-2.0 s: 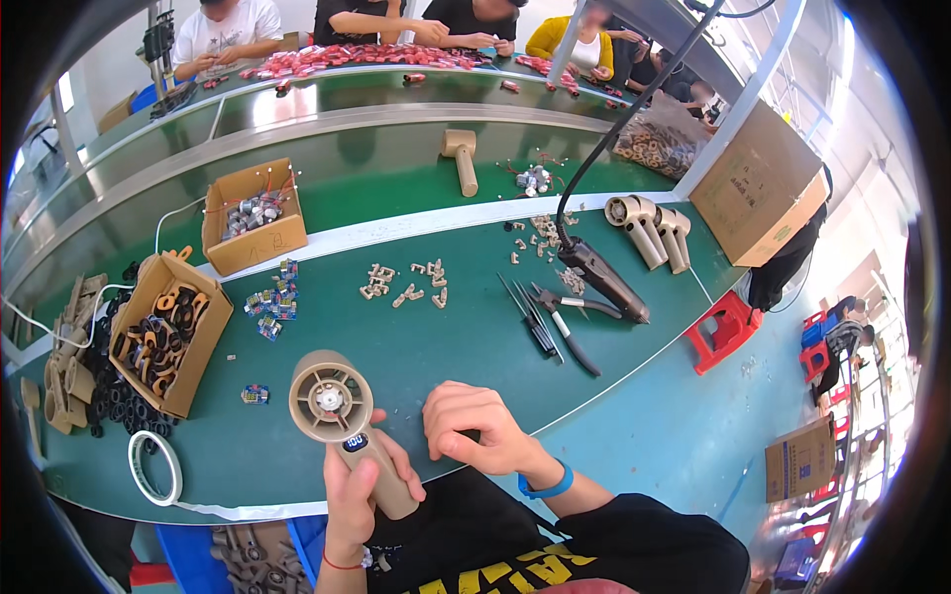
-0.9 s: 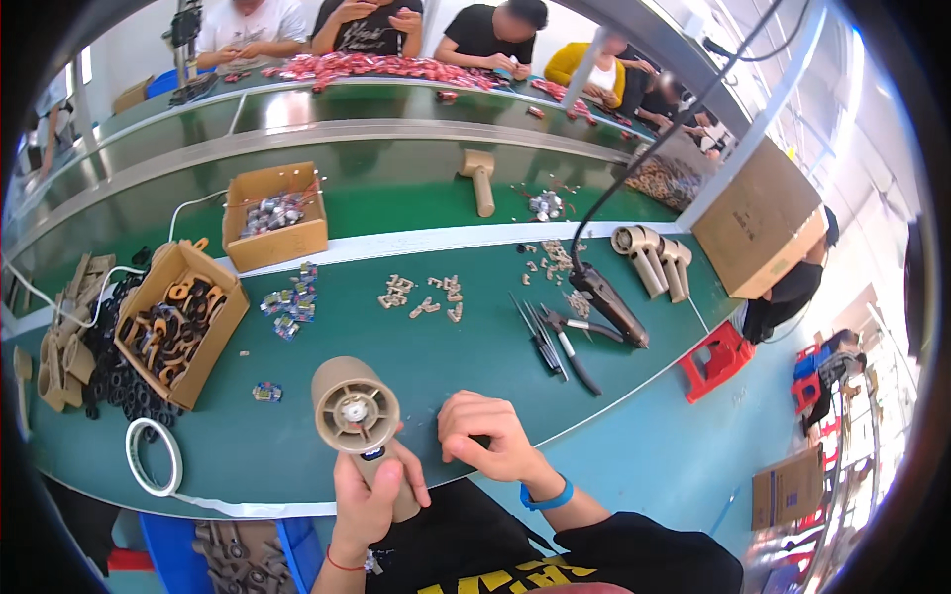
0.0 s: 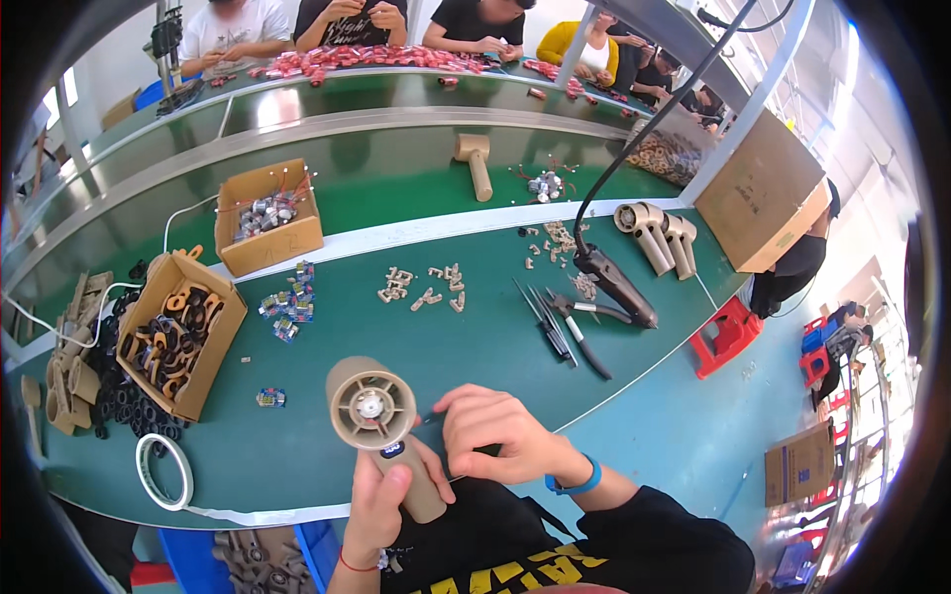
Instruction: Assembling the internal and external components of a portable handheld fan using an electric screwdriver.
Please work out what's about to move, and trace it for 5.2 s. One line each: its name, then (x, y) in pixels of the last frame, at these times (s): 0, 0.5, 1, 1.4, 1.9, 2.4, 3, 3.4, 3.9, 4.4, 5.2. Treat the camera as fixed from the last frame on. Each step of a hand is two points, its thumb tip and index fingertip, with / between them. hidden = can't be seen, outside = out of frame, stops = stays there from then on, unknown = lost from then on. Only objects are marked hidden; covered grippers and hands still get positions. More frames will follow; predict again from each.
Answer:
beige handheld fan: (389, 443) (376, 431) (419, 416) (402, 407) (374, 418) (376, 425) (379, 425) (385, 429) (390, 428) (389, 429) (447, 496)
left hand: (401, 459)/(408, 418) (394, 448)/(401, 409) (440, 446)/(434, 404) (420, 432)/(423, 394) (383, 441)/(398, 394) (389, 443)/(401, 400) (384, 440)/(404, 400) (391, 445)/(413, 404) (394, 444)/(414, 405) (413, 450)/(411, 408) (441, 539)/(437, 495)
right hand: (449, 463)/(465, 464) (451, 432)/(463, 445) (479, 427)/(490, 434) (468, 420)/(477, 422) (464, 424)/(473, 436) (472, 430)/(482, 441) (435, 459)/(410, 414) (437, 466)/(410, 424) (446, 464)/(415, 423) (444, 467)/(411, 424) (489, 495)/(464, 421)

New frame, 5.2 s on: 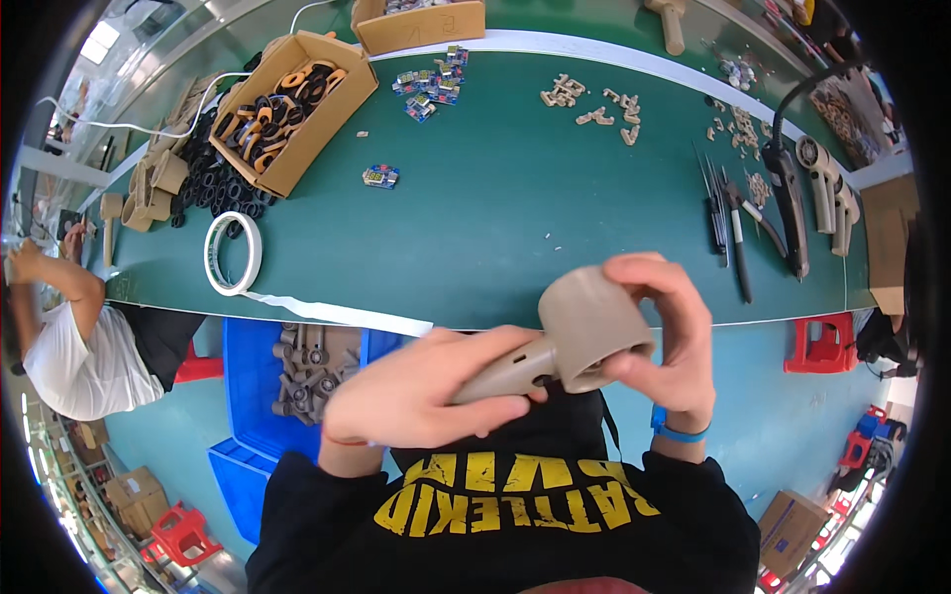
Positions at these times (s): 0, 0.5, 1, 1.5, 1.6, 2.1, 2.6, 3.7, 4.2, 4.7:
beige handheld fan: (550, 353) (474, 394) (492, 425) (496, 428) (492, 425) (524, 368) (526, 389) (513, 391) (513, 399) (519, 407)
black electric screwdriver: (788, 208) (788, 208) (828, 238) (709, 207) (719, 206) (781, 348) (752, 401) (718, 431) (720, 428) (715, 436)
left hand: (517, 404)/(537, 348) (456, 392)/(476, 365) (533, 448)/(525, 441) (541, 449)/(532, 441) (542, 446)/(533, 436) (584, 372)/(596, 340) (586, 384)/(586, 369) (598, 416)/(579, 370) (597, 435)/(573, 387) (599, 446)/(579, 400)
right hand: (595, 373)/(610, 269) (741, 263)/(787, 221) (876, 235)/(817, 165) (829, 213)/(714, 126) (832, 215)/(725, 130) (909, 328)/(886, 309) (893, 396)/(866, 380) (814, 494)/(818, 470) (845, 465)/(833, 461) (856, 457)/(837, 474)

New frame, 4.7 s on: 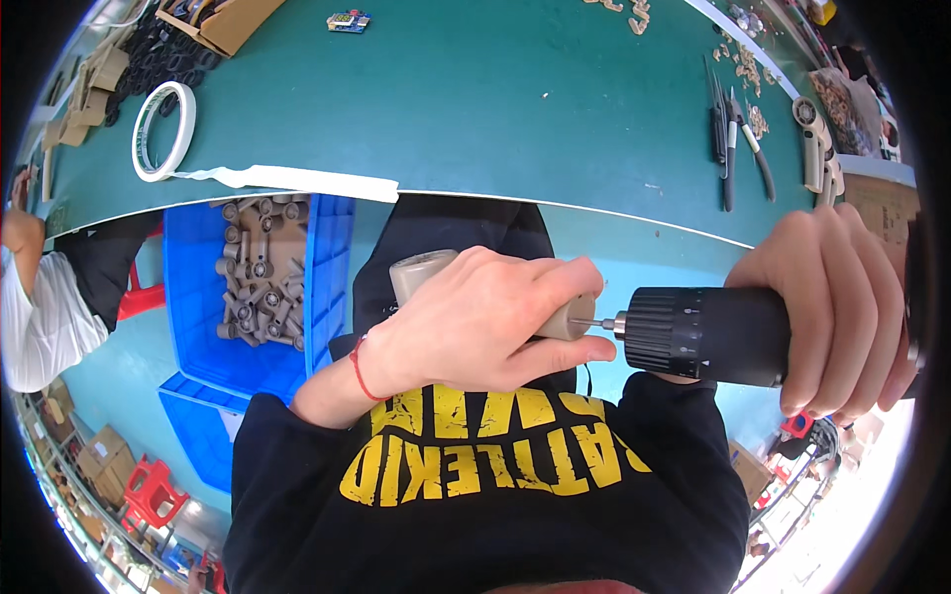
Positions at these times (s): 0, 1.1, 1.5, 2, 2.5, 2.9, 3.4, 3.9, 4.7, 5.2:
beige handheld fan: (502, 300) (493, 225) (502, 255) (490, 266) (488, 273) (483, 291) (505, 273) (444, 240) hidden (812, 503)
black electric screwdriver: (765, 337) (783, 242) (784, 271) (787, 299) (758, 321) (749, 323) (819, 294) (793, 127) (802, 144) (802, 144)
left hand: (602, 352)/(576, 295) (572, 238)/(580, 196) (565, 251)/(576, 233) (564, 279)/(557, 250) (567, 287)/(551, 266) (569, 306)/(538, 293) (554, 291)/(529, 296) (501, 509)/(542, 403) (635, 193)/(639, 184) (598, 186)/(608, 177)
right hand: (896, 381)/(876, 400) (909, 271)/(899, 267) (871, 355)/(894, 308) (888, 350)/(876, 350) (842, 419)/(861, 398) (862, 386)/(857, 380) (905, 349)/(882, 301) (806, 158)/(792, 132) (899, 385)/(897, 305) (800, 544)/(835, 522)

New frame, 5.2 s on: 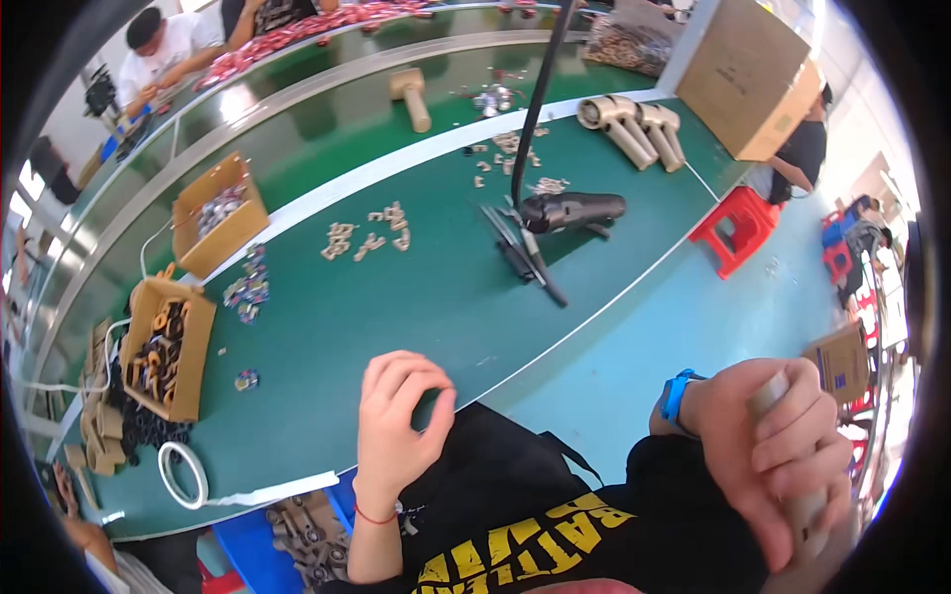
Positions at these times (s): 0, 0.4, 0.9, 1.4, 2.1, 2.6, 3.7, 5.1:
beige handheld fan: (794, 468) (710, 181) (705, 164) (701, 157) (706, 160) (708, 156) (698, 155) (698, 155)
beige handheld fan: (412, 97) (412, 97) (412, 97) (412, 97) (412, 97) (412, 97) (401, 68) (344, 391)
left hand: (447, 395)/(444, 390) (456, 404)/(453, 399) (448, 404)/(449, 401) (448, 408)/(448, 406) (448, 412)/(449, 407) (464, 399)/(460, 393) (475, 391)/(468, 386) (363, 405)/(264, 345)
right hand: (794, 519)/(824, 474) (723, 185)/(701, 181) (714, 153)/(700, 168) (709, 143)/(697, 165) (705, 149)/(702, 161) (716, 147)/(705, 146) (406, 97)/(419, 74) (384, 416)/(356, 373)

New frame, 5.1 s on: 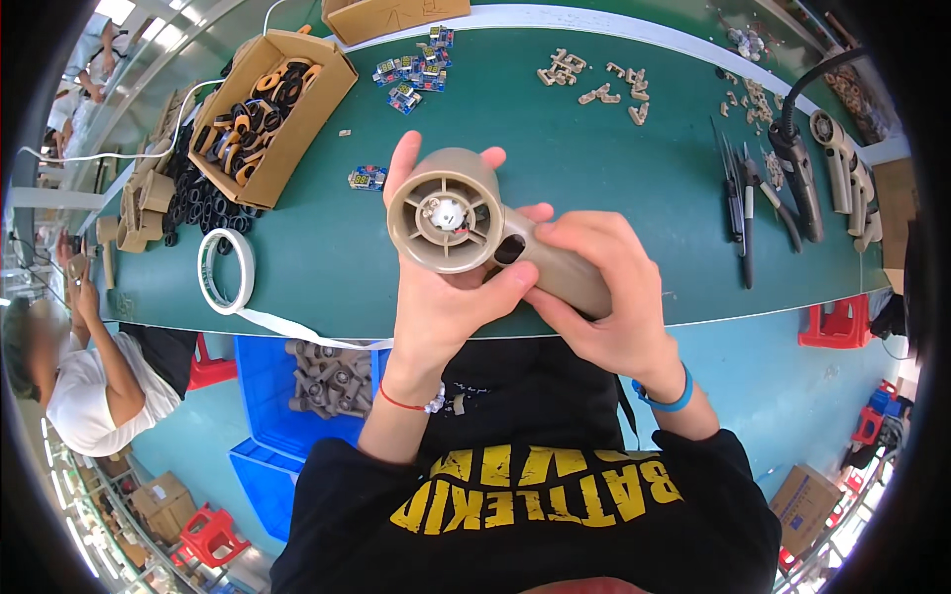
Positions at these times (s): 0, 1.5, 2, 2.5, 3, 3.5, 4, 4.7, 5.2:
black electric screwdriver: (798, 181) (783, 164) (847, 266) (750, 376) (731, 405) (729, 393) (737, 388) (747, 364) (773, 316)
beige handheld fan: (502, 241) (609, 264) (544, 455) (567, 408) (547, 405) (544, 404) (545, 405) (550, 393) (564, 402)
left hand: (532, 273)/(417, 139) (580, 280)/(592, 219) (577, 417)/(566, 372) (609, 441)/(608, 408) (609, 439)/(598, 410) (603, 437)/(598, 406) (606, 438)/(595, 411) (614, 420)/(600, 388) (614, 409)/(605, 291)
right hand: (534, 292)/(545, 231) (763, 164)/(786, 140) unknown

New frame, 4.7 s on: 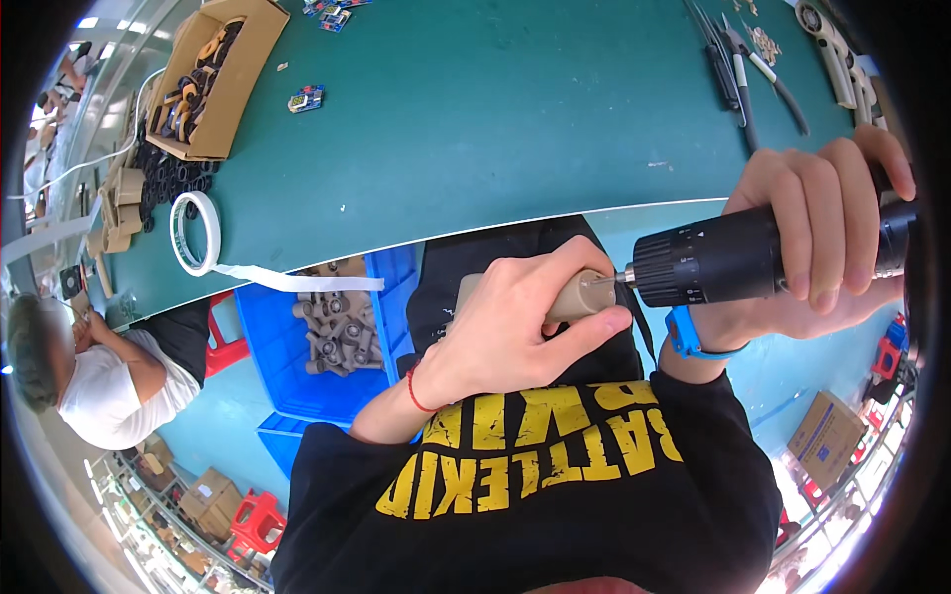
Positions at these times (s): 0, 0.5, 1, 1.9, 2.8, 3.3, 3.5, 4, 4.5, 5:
black electric screwdriver: (773, 249) (800, 188) (835, 153) (795, 263) (789, 289) (789, 294) (788, 297) (789, 302) (795, 296) (801, 252)
beige handheld fan: (542, 298) (549, 299) (545, 242) (501, 295) (509, 306) (512, 310) (510, 310) (515, 315) (512, 311) (532, 304)
left hand: (621, 324)/(599, 286) (611, 300)/(583, 165) (620, 203)/(605, 154) (603, 321)/(578, 281) (610, 323)/(587, 289) (615, 327)/(591, 294) (614, 328)/(591, 297) (614, 332)/(591, 301) (608, 325)/(585, 296) (587, 324)/(589, 236)

